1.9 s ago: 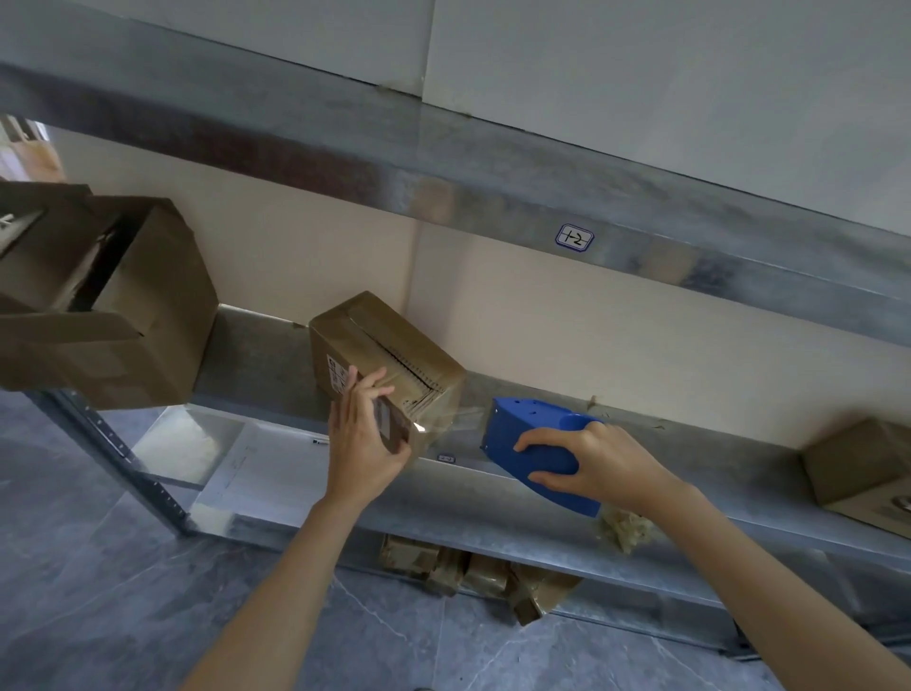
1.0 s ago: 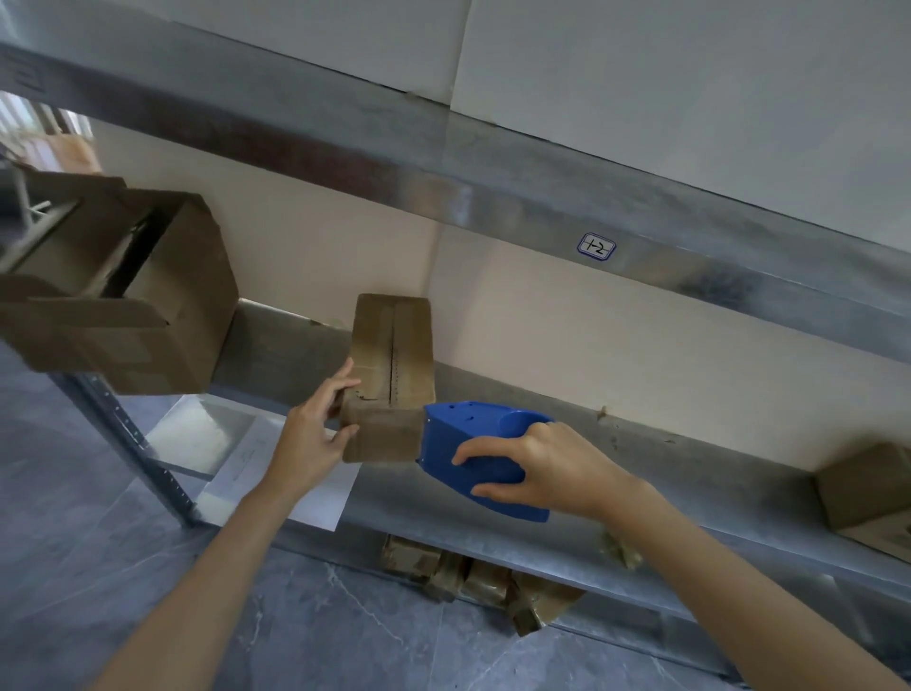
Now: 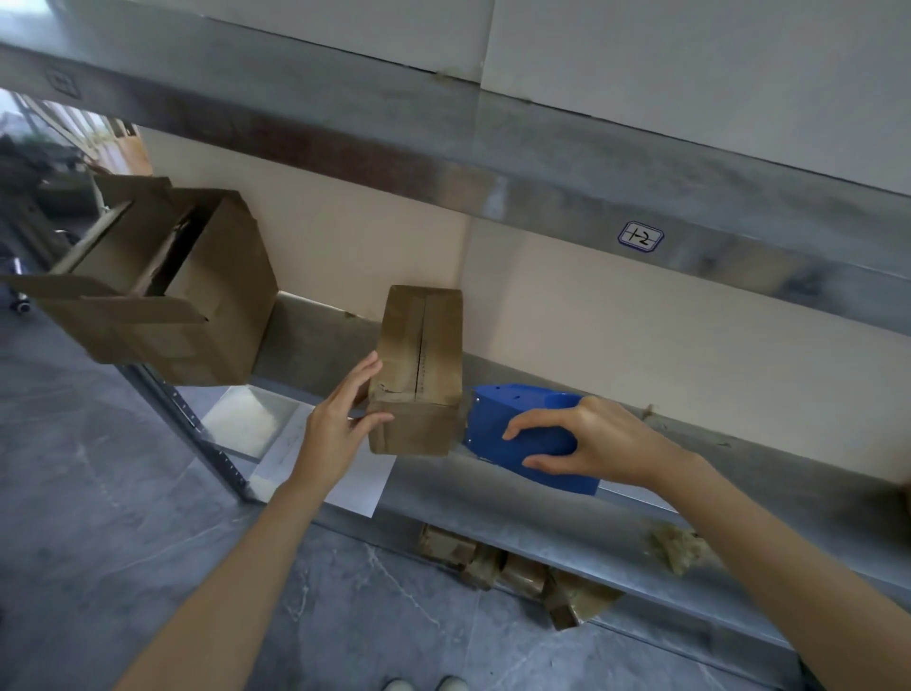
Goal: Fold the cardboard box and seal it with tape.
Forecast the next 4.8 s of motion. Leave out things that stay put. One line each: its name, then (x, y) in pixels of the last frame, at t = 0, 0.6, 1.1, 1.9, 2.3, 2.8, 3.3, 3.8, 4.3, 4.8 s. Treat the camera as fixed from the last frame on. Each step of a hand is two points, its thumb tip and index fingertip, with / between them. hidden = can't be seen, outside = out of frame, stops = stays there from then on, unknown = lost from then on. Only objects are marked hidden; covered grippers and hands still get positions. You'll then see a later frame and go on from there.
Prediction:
blue tape dispenser: (530, 435) (525, 423) (523, 424) (522, 398) (517, 397) (534, 395) stops
left hand: (391, 419)/(378, 362) (392, 418)/(379, 362) (398, 423)/(385, 365) (401, 422)/(381, 364) (400, 423)/(382, 364) (400, 422)/(389, 371) (404, 418)/(389, 373) (407, 404)/(389, 377) (380, 403)/(386, 378) (380, 403)/(390, 376)
right hand: (526, 455)/(506, 431) (518, 437)/(502, 413) (484, 426)/(476, 402) (511, 413)/(502, 387) (507, 402)/(507, 362) (441, 421)/(449, 382) (439, 415)/(459, 392) (431, 405)/(449, 389) (456, 396)/(454, 382) (461, 397)/(456, 378)

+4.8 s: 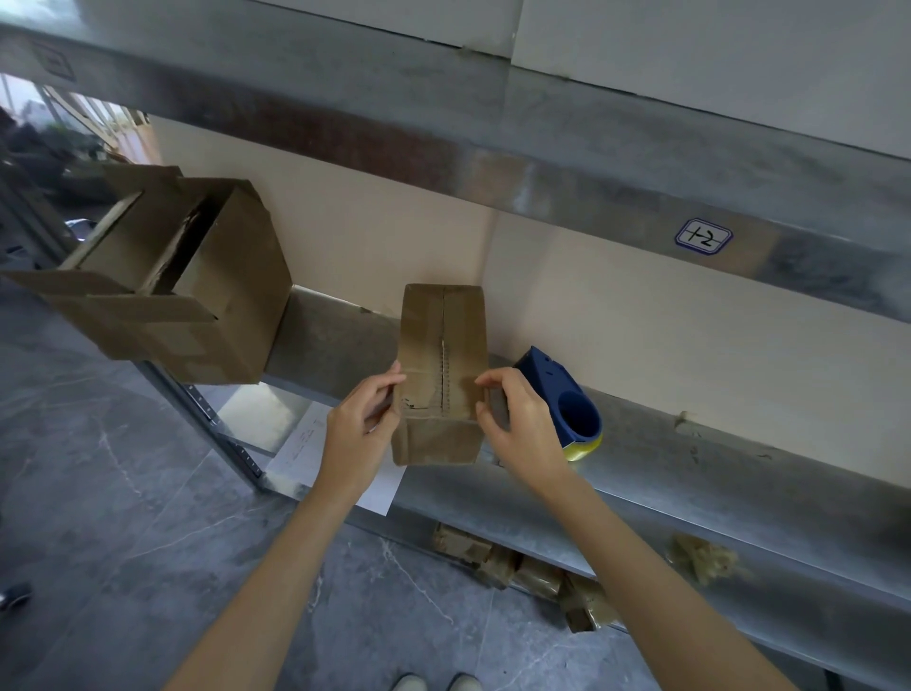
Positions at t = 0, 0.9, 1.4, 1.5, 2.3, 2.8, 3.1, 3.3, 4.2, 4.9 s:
small brown cardboard box: (441, 373) (441, 371) (442, 370) (443, 370) (442, 374) (434, 376) (421, 366) (407, 355) (408, 352) (417, 352)
left hand: (396, 409)/(407, 381) (410, 409)/(409, 377) (427, 406)/(406, 375) (430, 404)/(405, 375) (428, 420)/(408, 375) (402, 413)/(383, 376) (353, 386)/(342, 370) (371, 375)/(331, 353) (364, 323)/(357, 289) (393, 316)/(388, 281)
right hand: (483, 405)/(478, 384) (470, 400)/(480, 374) (455, 403)/(472, 378) (449, 405)/(471, 378) (454, 420)/(467, 375) (461, 443)/(454, 393) (447, 423)/(426, 396) (425, 416)/(403, 385) (489, 358)/(492, 329) (455, 338)/(483, 309)

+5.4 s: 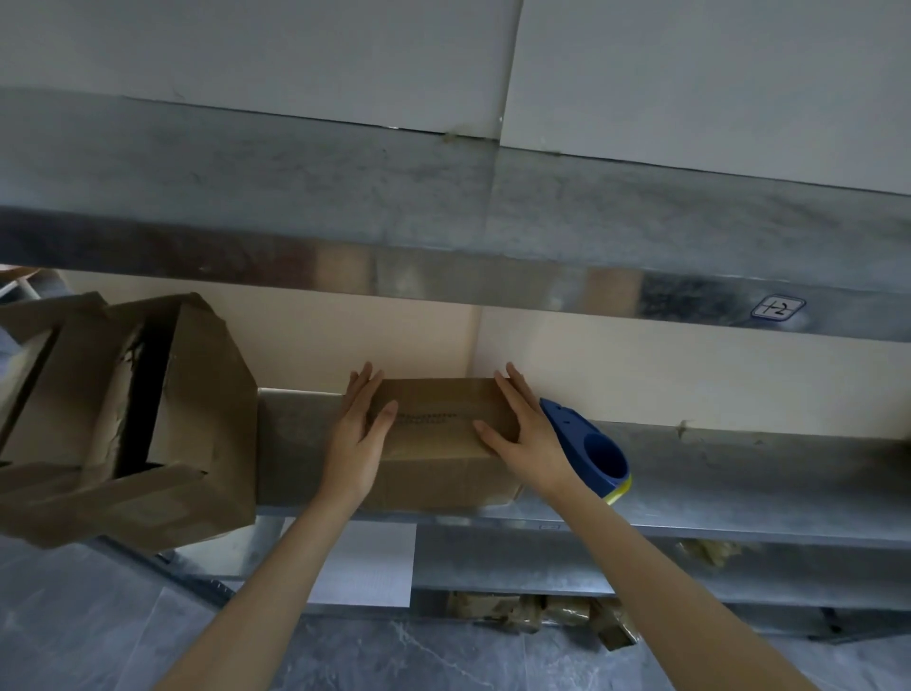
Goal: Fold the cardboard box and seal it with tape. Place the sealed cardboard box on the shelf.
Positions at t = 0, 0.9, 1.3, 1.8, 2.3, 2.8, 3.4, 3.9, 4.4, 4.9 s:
small brown cardboard box: (438, 442) (443, 445) (442, 439) (469, 378) (692, 413) (842, 450) (834, 461) (838, 450) (836, 449) (847, 449)
left hand: (396, 402)/(382, 367) (404, 473)/(369, 398) (400, 469)/(363, 399) (440, 422)/(392, 334) (745, 485)/(697, 385) (881, 473)/(820, 401) (888, 442)/(841, 390) (910, 465)/(862, 414) outside/(910, 433) outside
right hand: (475, 422)/(496, 371) (502, 436)/(514, 386) (480, 471)/(499, 401) (533, 416)/(559, 352) (882, 507)/outside outside outside outside outside outside

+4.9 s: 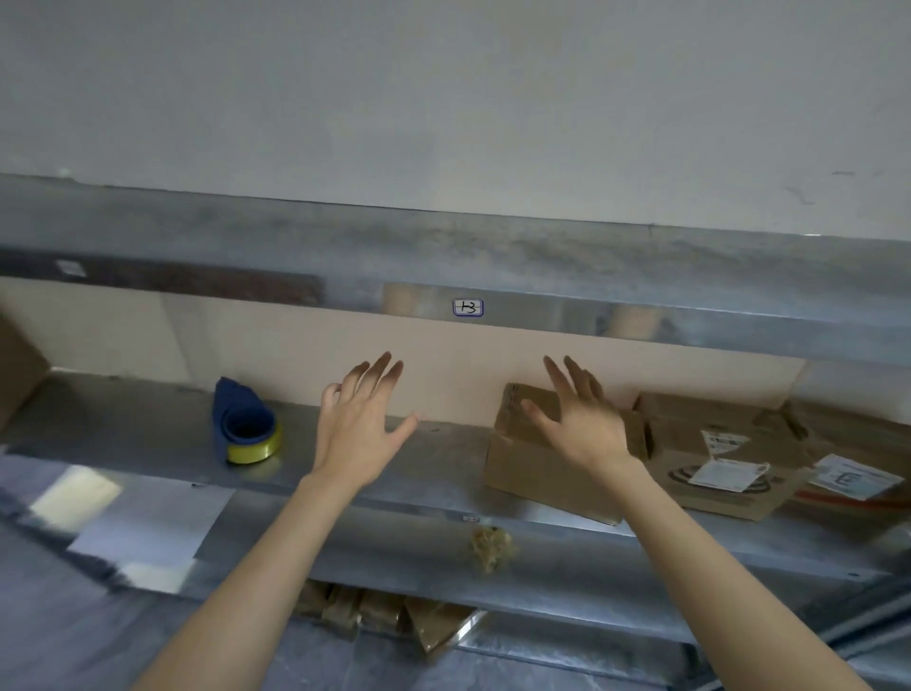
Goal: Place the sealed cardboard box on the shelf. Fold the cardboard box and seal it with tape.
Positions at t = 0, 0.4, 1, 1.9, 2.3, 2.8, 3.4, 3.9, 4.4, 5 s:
brown cardboard box with torn flaps: (17, 368) (17, 368) (17, 368) (17, 368) (17, 368) (17, 368) (11, 383) (109, 394) (117, 396) (131, 398)
left hand: (418, 410)/(396, 364) (327, 401)/(299, 360) (63, 414)/(56, 382) outside outside outside outside outside outside outside
right hand: (526, 400)/(550, 356) (416, 392)/(428, 342) (190, 385)/(210, 332) (31, 336)/(50, 294) (11, 342)/(35, 302) outside outside outside/(5, 337) outside/(16, 350) (7, 372)/(28, 357)

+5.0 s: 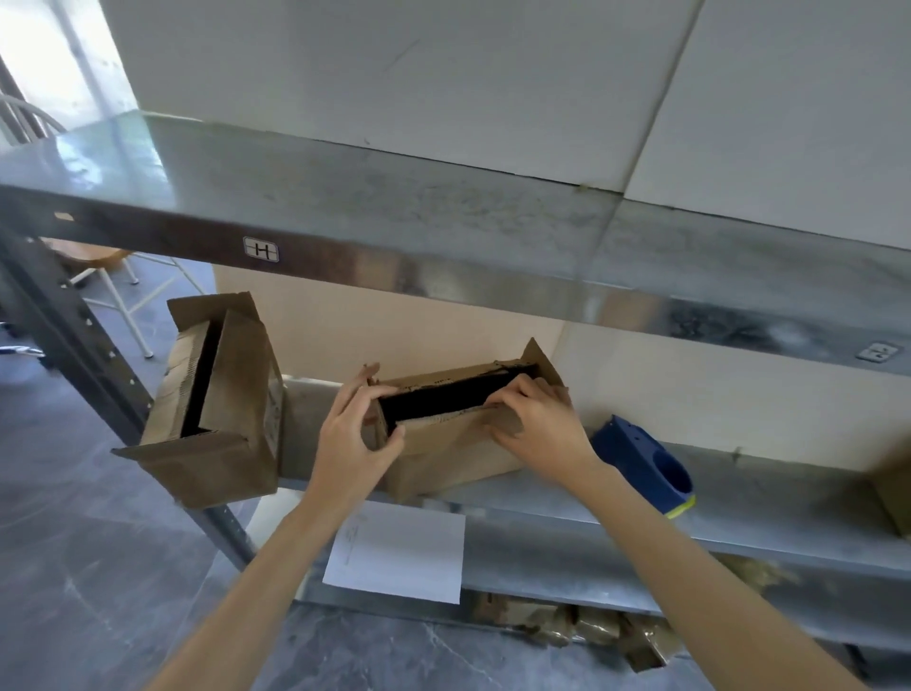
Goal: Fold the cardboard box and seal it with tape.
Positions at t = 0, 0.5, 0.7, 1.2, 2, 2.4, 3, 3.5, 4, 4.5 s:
brown cardboard box with torn flaps: (458, 425) (469, 427) (468, 430) (475, 436) (477, 434) (481, 429) (485, 432) (479, 439) (483, 432) (479, 425)
left hand: (405, 427)/(397, 392) (418, 394)/(404, 363) (418, 403)/(403, 366) (416, 431)/(402, 383) (420, 445)/(405, 392) (428, 462)/(411, 400) (435, 474)/(417, 409) (434, 475)/(411, 403) (442, 483)/(430, 412) (447, 443)/(427, 392)
right hand: (487, 423)/(489, 401) (504, 428)/(496, 417) (519, 410)/(518, 404) (556, 414)/(553, 400) (543, 421)/(533, 388) (542, 410)/(538, 380) (537, 402)/(549, 368) (536, 412)/(544, 391) (525, 407)/(532, 359) (537, 415)/(529, 404)

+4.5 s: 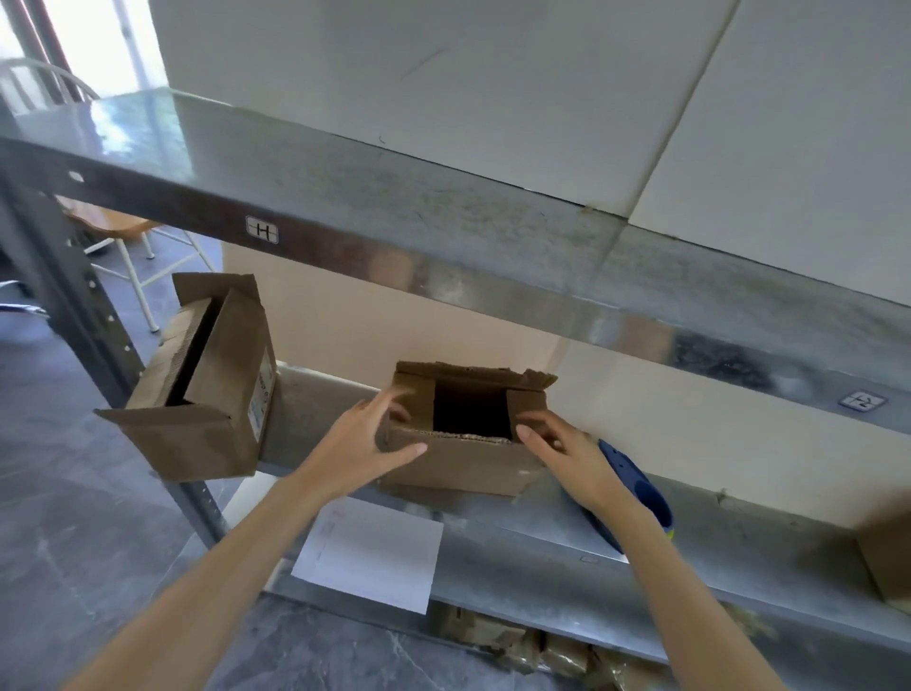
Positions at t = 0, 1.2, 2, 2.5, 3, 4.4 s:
blue tape dispenser: (638, 494) (638, 494) (638, 494) (618, 490) (630, 496) (531, 415)
brown cardboard box with torn flaps: (464, 433) (501, 445) (517, 452) (524, 451) (521, 452) (526, 476)
left hand: (427, 444)/(415, 392) (465, 432)/(465, 401) (479, 434)/(478, 406) (479, 439)/(478, 407) (479, 441)/(476, 407) (488, 447)/(465, 398)
right hand: (521, 428)/(515, 417) (557, 421)/(559, 411) (568, 447)/(562, 415) (614, 490)/(632, 462) (598, 503)/(618, 450) (514, 430)/(498, 398)

